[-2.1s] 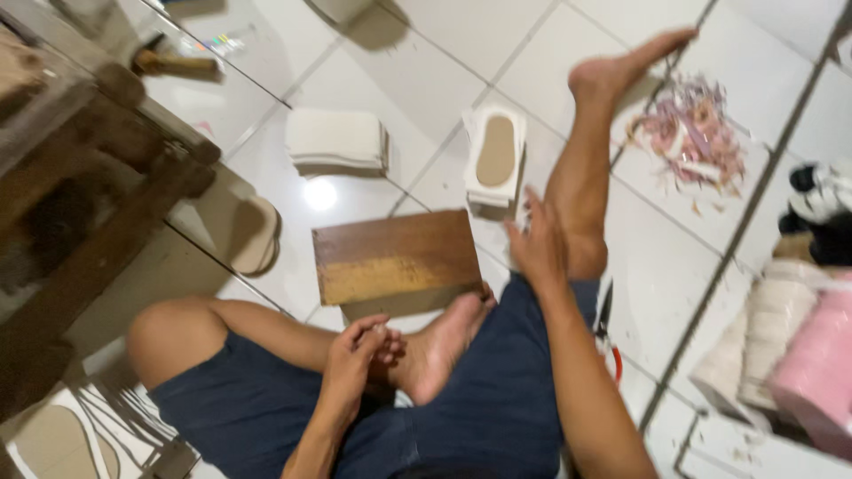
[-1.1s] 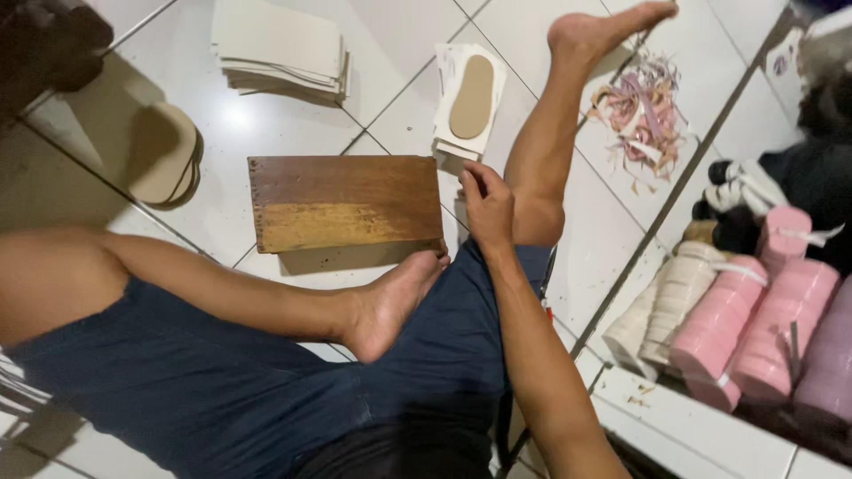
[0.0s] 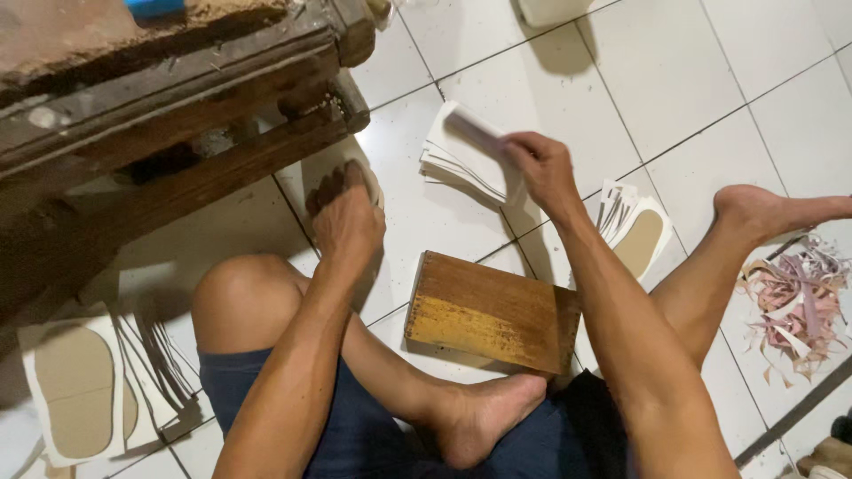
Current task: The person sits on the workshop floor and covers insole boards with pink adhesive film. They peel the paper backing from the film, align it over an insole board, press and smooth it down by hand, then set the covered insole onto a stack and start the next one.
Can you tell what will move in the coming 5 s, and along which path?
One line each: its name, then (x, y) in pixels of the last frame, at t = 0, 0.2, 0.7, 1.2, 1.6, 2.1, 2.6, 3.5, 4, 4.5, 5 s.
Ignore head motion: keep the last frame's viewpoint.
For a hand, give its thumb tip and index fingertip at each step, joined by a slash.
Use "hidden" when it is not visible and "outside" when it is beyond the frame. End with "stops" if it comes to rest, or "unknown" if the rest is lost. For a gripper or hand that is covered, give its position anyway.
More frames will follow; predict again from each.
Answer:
pink film sheet with white back: (477, 133) (600, 125) (508, 319) (528, 344) stops
tan insole board: (369, 184) (371, 180) (437, 352) (338, 354) (343, 356) (351, 352) (351, 350) (514, 308) (515, 310) (521, 323) (523, 327)
left hand: (379, 193)/(351, 140) (393, 170)/(362, 139) (440, 362)/(451, 325) (422, 359)/(445, 318) (425, 357)/(447, 318) (431, 358)/(453, 315) (433, 355)/(453, 314) (536, 275)/(526, 249) (536, 281)/(526, 256) (546, 295)/(535, 270) (546, 299)/(535, 275)
right hand: (490, 120)/(482, 112) (579, 168)/(580, 148) (478, 377)/(494, 337) (481, 360)/(512, 320) (485, 360)/(517, 317) (522, 346)/(555, 315) (507, 356)/(523, 318) (448, 447)/(451, 428) outside (413, 452)/(420, 431) (467, 443)/(464, 437)

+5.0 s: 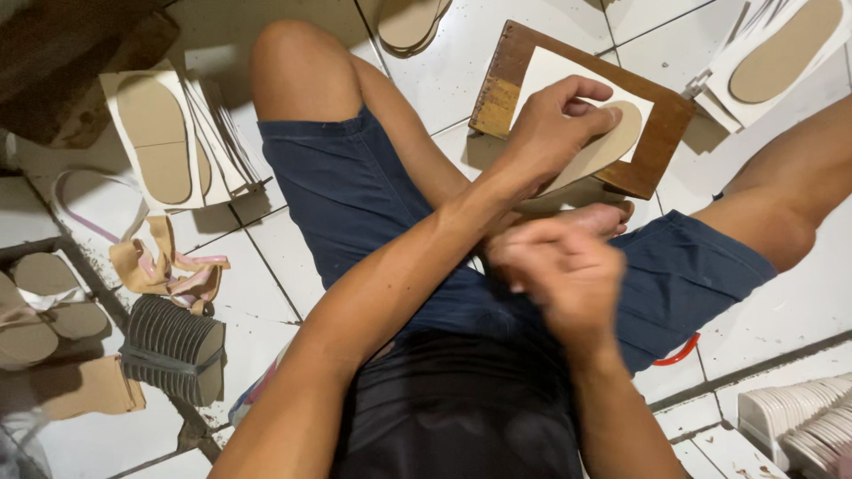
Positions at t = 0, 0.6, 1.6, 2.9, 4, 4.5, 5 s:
pink film sheet with white back: (572, 82) (572, 82) (564, 103) (577, 104) (577, 104) (563, 138) (566, 213)
tan insole board: (598, 146) (556, 194) (566, 208) (515, 170) (552, 126) (558, 152) hidden
left hand: (636, 100)/(627, 80) (569, 177)/(575, 147) (566, 207)/(579, 173) (507, 134)/(497, 122) (508, 115)/(490, 129) (537, 173)/(595, 127) (543, 172)/(546, 175)
right hand: (516, 248)/(513, 243) (789, 236)/(834, 228) (616, 166)/(626, 156) (527, 212)/(540, 182) (576, 179)/(598, 151) (617, 173)/(628, 150) (592, 199)/(592, 193)

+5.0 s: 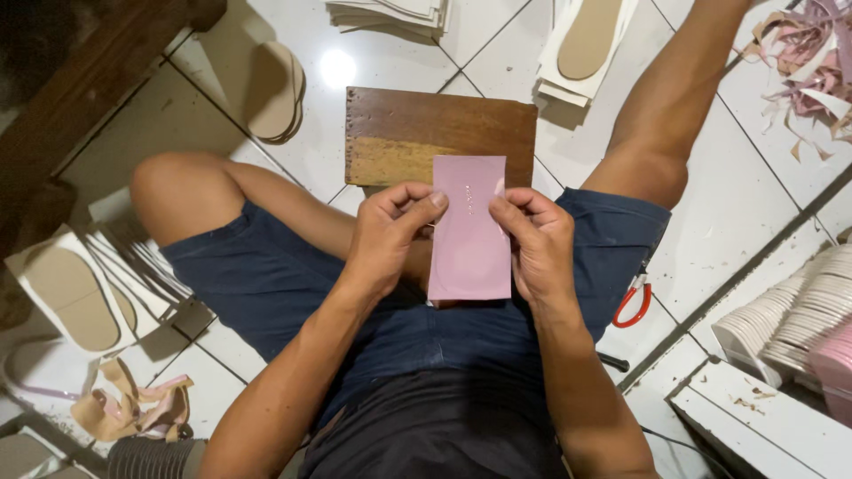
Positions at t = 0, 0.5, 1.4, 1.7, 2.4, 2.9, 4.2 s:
pink film sheet with white back: (470, 228) (463, 245) (470, 247) (471, 248) (458, 264) (461, 258) (464, 256)
left hand: (441, 198)/(447, 199) (435, 205)/(443, 208) (455, 269)/(455, 225) (454, 269)/(453, 226) (431, 234)/(436, 230) (466, 249)/(459, 202) (466, 244)/(458, 205)
right hand: (497, 204)/(496, 199) (500, 213)/(493, 214) (498, 230)/(505, 228) (496, 233)/(504, 232) (488, 243)/(487, 243) (487, 239)/(493, 236) (480, 250)/(495, 218)

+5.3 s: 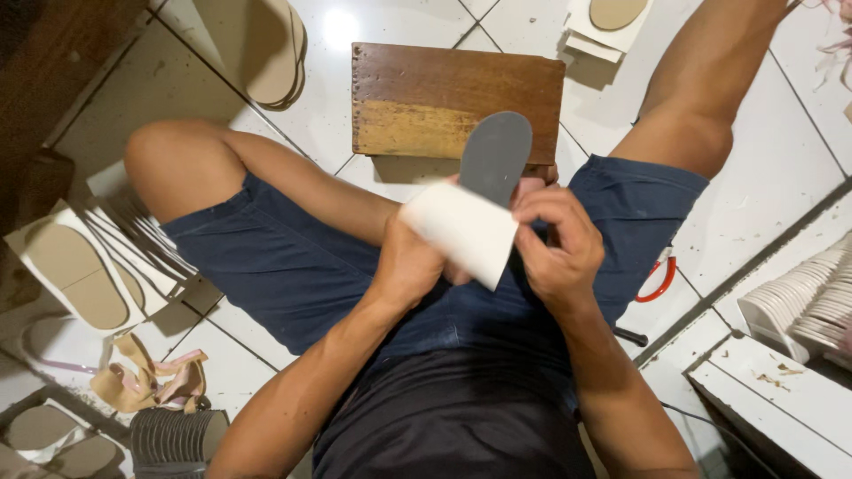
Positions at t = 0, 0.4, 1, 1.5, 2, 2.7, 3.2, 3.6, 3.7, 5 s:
pink film sheet with white back: (461, 232) (502, 165) (489, 143) (499, 110) (494, 107) (492, 189) (483, 231) (481, 244) (480, 244) (501, 189)
tan insole board: (494, 162) hidden hidden hidden hidden (489, 192) hidden hidden hidden hidden
left hand: (475, 222)/(472, 177) (472, 223)/(468, 189) (444, 199)/(436, 166) (414, 208)/(429, 168) (419, 182)/(446, 143) (466, 223)/(466, 199) (455, 204)/(461, 198) (448, 209)/(456, 213) (447, 210)/(457, 213) (473, 235)/(471, 213)
right hand: (518, 218)/(526, 213) (516, 202)/(519, 195) (499, 197)/(490, 191) (366, 179)/(358, 94) (571, 29)/(545, 5) (527, 194)/(525, 191) (520, 202)/(513, 201) (522, 203)/(511, 211) (519, 203)/(505, 211) (510, 205)/(501, 198)

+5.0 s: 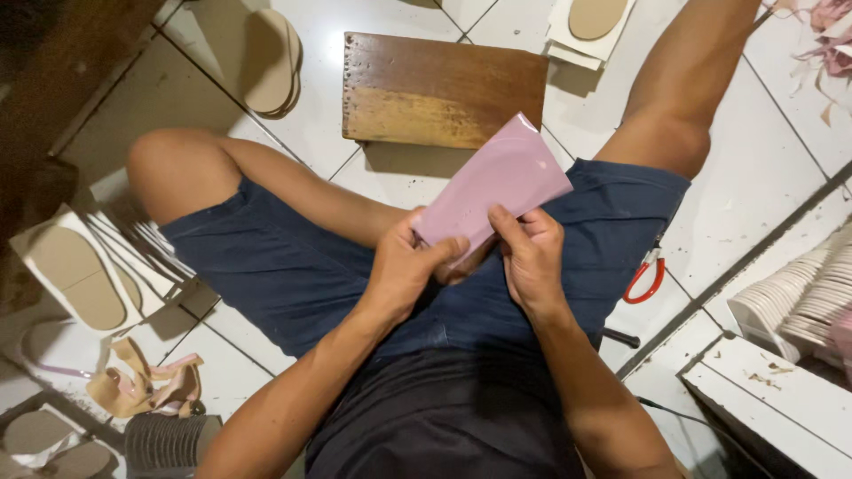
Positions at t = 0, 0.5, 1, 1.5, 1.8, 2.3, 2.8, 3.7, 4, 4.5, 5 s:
pink film sheet with white back: (490, 190) (479, 185) (501, 154) (455, 159) (551, 131) (602, 4) stops
tan insole board: hidden hidden hidden (456, 166) (545, 133) (602, 5) stops
pink film sheet with white back: outside outside outside outside outside outside outside outside outside (470, 125) (457, 92)
tan insole board: (269, 61) (269, 61) (269, 61) (269, 61) (269, 61) (269, 61) (288, 37) (277, 40) (315, 82) (399, 164) (389, 168)
left hand: (464, 236)/(462, 215) (435, 210)/(444, 206) (459, 227)/(466, 219) (454, 188)/(459, 169) (447, 182)/(455, 156) (276, 22)/(275, 8) (312, 38)/(291, 37) (267, 20)/outside (324, 36)/(316, 22) (411, 137)/(421, 100) (395, 129)/(406, 98)
right hand: (500, 207)/(491, 201) (506, 206)/(499, 202) (517, 188)/(512, 181) (506, 201)/(515, 176) (559, 164)/(564, 150) (580, 62)/(607, 25) outside outside outside (521, 134)/(510, 116) (508, 134)/(502, 111)

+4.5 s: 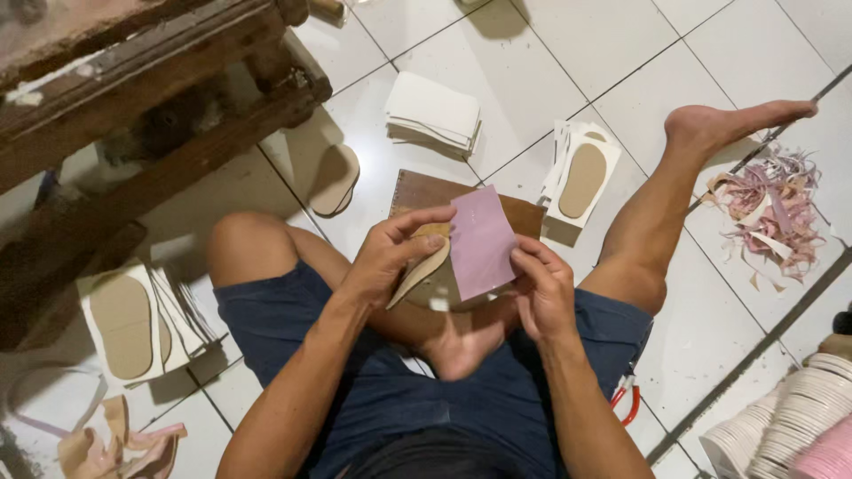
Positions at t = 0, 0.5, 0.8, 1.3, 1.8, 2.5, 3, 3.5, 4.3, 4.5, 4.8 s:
pink film sheet with white back: (482, 242) (475, 217) (473, 224) (477, 228) (477, 228) (470, 232) (478, 309) (472, 320) (471, 323) (472, 330) (483, 280)
tan insole board: (422, 263) (414, 265) (395, 267) (478, 230) (470, 234) (462, 231) hidden hidden hidden (467, 279) hidden
left hand: (436, 244)/(446, 218) (424, 236)/(435, 215) (392, 232)/(396, 220) (441, 222)/(430, 234) (433, 226)/(423, 236) (447, 259)/(439, 271) (442, 283)/(447, 283) (439, 284)/(445, 285) (471, 330)/(465, 269) (471, 328)/(461, 261) (451, 274)/(427, 262)
right hand: (520, 256)/(512, 241) (510, 254)/(507, 236) (478, 275)/(478, 253) (514, 253)/(524, 240) (504, 258)/(513, 251) (476, 275)/(481, 231) (500, 290)/(496, 289) (496, 291)/(482, 293) (491, 304)/(496, 296) (492, 330)/(506, 293) (510, 303)/(518, 281)

